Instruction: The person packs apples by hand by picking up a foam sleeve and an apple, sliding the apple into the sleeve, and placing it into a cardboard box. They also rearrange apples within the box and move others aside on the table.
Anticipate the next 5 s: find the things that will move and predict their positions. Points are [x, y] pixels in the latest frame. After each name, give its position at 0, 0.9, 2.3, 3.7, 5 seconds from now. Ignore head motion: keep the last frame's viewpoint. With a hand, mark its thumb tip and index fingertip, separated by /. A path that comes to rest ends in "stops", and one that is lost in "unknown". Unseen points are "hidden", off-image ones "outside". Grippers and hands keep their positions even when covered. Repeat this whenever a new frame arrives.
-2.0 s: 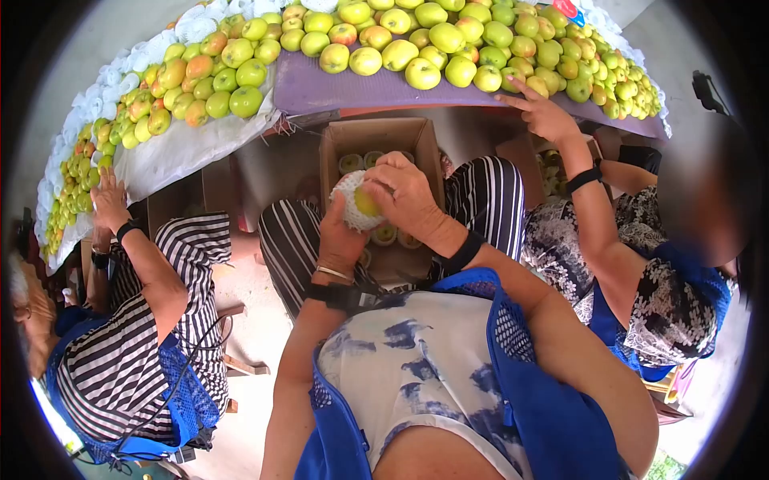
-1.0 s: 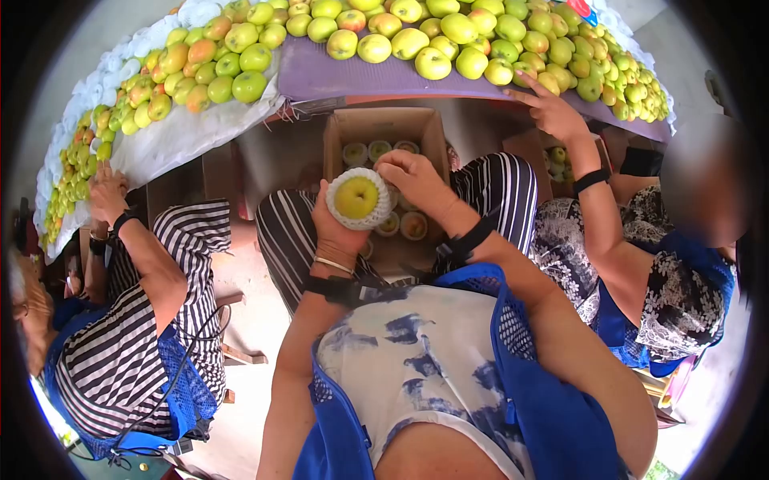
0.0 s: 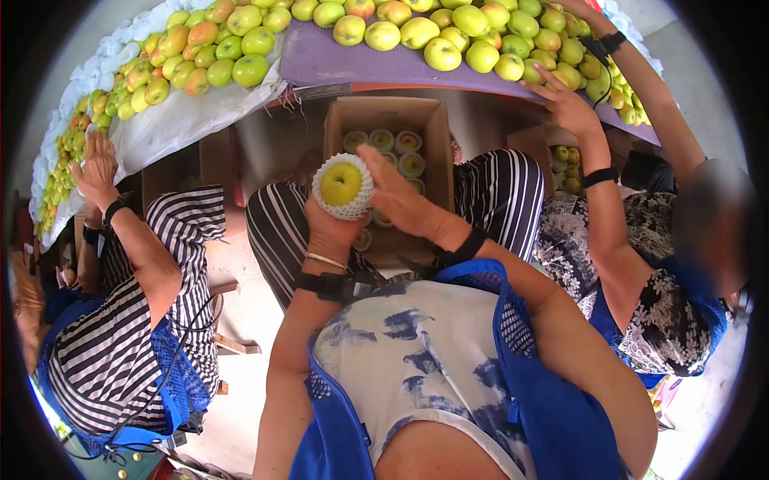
yellow-green apple in white foam sleeve: [342, 186] [355, 176] [384, 242] stops
left hand: [322, 178]/[341, 161] [285, 177]/[312, 179] [293, 184]/[321, 180] [317, 181]/[337, 188] [333, 162]/[346, 166]
right hand: [367, 195]/[365, 150] [355, 177]/[358, 172] [385, 246]/[395, 244] [372, 131]/[373, 129] outside

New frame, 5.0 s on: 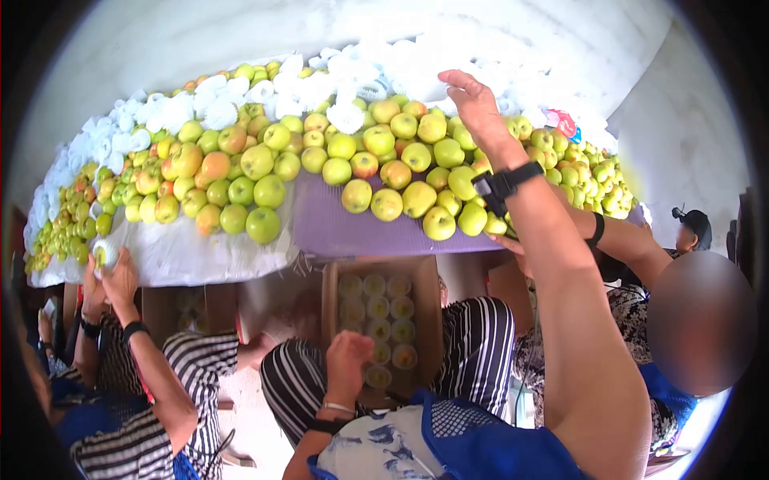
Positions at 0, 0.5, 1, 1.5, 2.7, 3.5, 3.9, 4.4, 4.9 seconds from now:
white foam net sleeve: hidden [385, 352] [403, 355] [407, 351] [372, 366] [372, 358] [372, 354] [381, 363] [379, 358]
left hand: [344, 334]/[356, 337] [373, 357]/[378, 334] [394, 369]/[395, 353] [373, 361]/[390, 369] [361, 347]/[369, 344] [366, 361]/[374, 384] [321, 367]/[356, 343] [370, 372]/[375, 356] [358, 353]/[364, 348]
right hand: [447, 90]/[438, 79] [407, 348]/[396, 345] [412, 357]/[422, 345] [427, 344]/[430, 339] [377, 389]/[379, 381] [365, 373]/[370, 370] [379, 378]/[385, 367] [393, 373]/[400, 361] [467, 277]/[480, 253]

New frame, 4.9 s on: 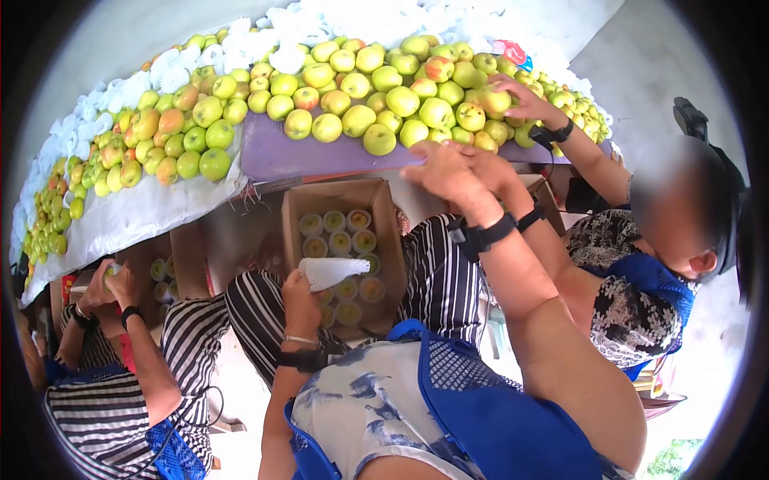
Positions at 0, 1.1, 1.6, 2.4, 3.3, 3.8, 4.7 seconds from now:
white foam net sleeve: [332, 272] [339, 264] [335, 258] [330, 251] [316, 263] [319, 262] [328, 263]
yellow-green apple: hidden [435, 107] [421, 131] [346, 276] [340, 298] [337, 283] [351, 261]
left hand: [309, 269]/[316, 264] [315, 260]/[322, 256] [317, 259]/[322, 256] [341, 271]/[342, 255] [309, 264]/[311, 259] [323, 268]/[320, 273] [339, 275]/[335, 271]
right hand: [403, 173]/[417, 154] [419, 113]/[445, 107] [426, 144]/[417, 126] [344, 292]/[349, 257] [347, 318]/[331, 284] [349, 286]/[334, 277] [349, 280]/[354, 250]

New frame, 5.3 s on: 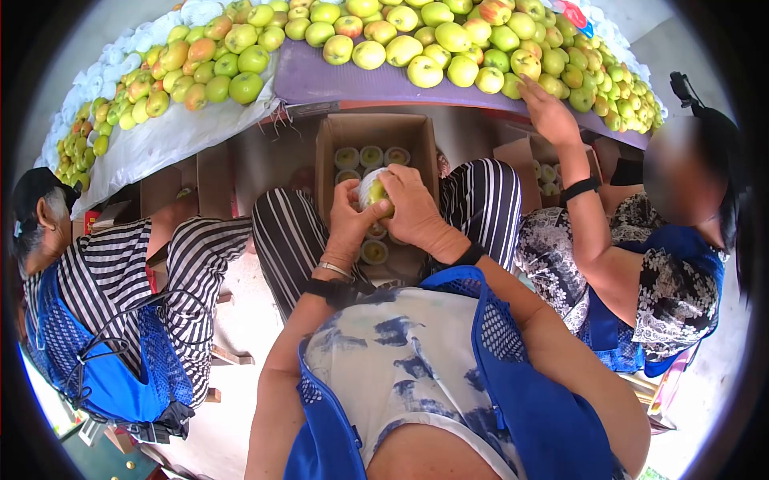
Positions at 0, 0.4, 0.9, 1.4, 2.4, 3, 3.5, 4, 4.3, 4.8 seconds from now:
white foam net sleeve: [371, 187] [370, 197] [372, 197] [362, 191] [369, 201] [375, 199] [351, 191] [356, 175] [345, 173] [368, 190]
yellow-green apple: [377, 191] [370, 192] [371, 195] [364, 194] [366, 203] [371, 204] [355, 198] [354, 175] [344, 169] [372, 188]
left hand: [380, 202]/[363, 187] [359, 195]/[367, 176] [367, 196]/[365, 185] [370, 205]/[349, 180] [362, 199]/[362, 186] [365, 203]/[361, 183] [356, 200]/[354, 185] [330, 187]/[353, 169] [317, 179]/[338, 161] [340, 179]/[362, 164]
right hand: [383, 215]/[382, 175] [395, 192]/[394, 181] [396, 194]/[398, 188] [382, 203]/[381, 178] [392, 183]/[399, 181] [383, 187]/[386, 179] [364, 205]/[352, 196] [360, 199]/[356, 193] [362, 207]/[367, 197] [383, 169]/[384, 165]

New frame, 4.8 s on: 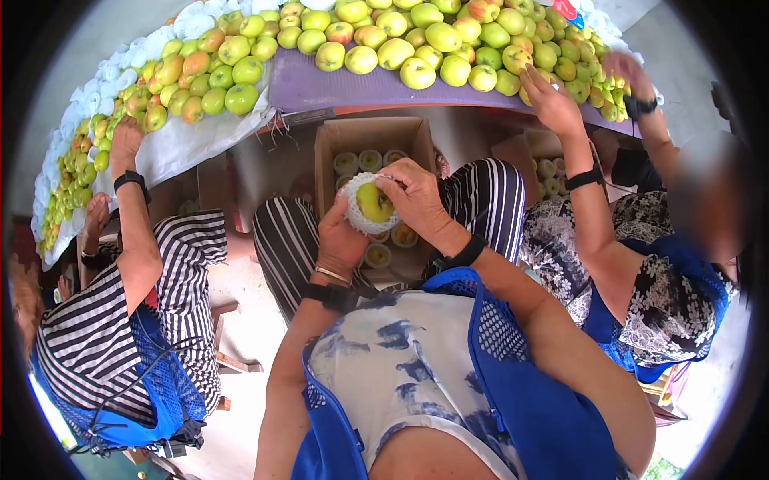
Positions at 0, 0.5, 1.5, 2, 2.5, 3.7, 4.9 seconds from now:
white foam net sleeve: [368, 204] [361, 206] [361, 248] [364, 226] [409, 250] stops
yellow-green apple: [371, 202] [360, 204] [361, 243] [365, 223] [409, 250] stops
left hand: [340, 194]/[361, 177] [326, 196]/[356, 182] [333, 215]/[365, 213] [309, 223]/[333, 224] [300, 228]/[314, 222] [308, 210]/[320, 207] [307, 210]/[318, 206]
right hand: [382, 184]/[383, 179] [380, 175]/[377, 184] [367, 256]/[348, 225] [367, 228]/[360, 212] [418, 254]/[401, 244] [402, 252]/[414, 248] [407, 247]/[412, 248]

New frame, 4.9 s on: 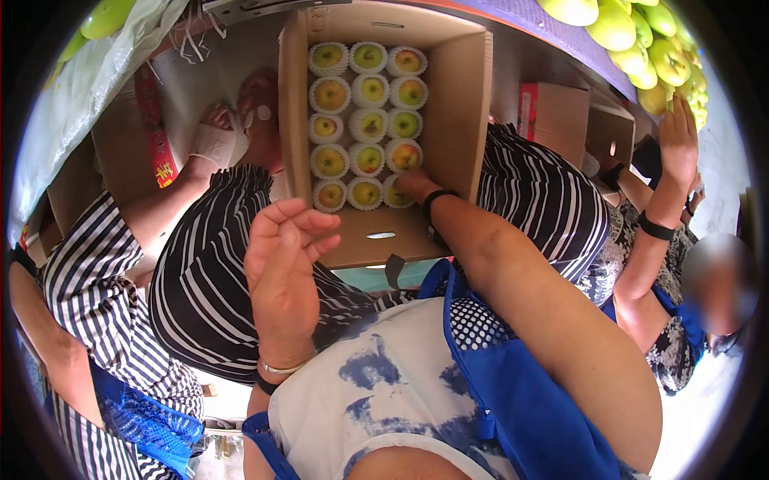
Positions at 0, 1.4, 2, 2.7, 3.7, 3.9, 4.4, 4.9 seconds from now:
right hand: [397, 184]/[401, 184] [402, 181]/[405, 182] [398, 200]/[400, 196] [342, 174]/[346, 167] [480, 324]/[472, 299] [458, 273]/[453, 235] [454, 121]/[447, 110] [458, 135]/[461, 135]

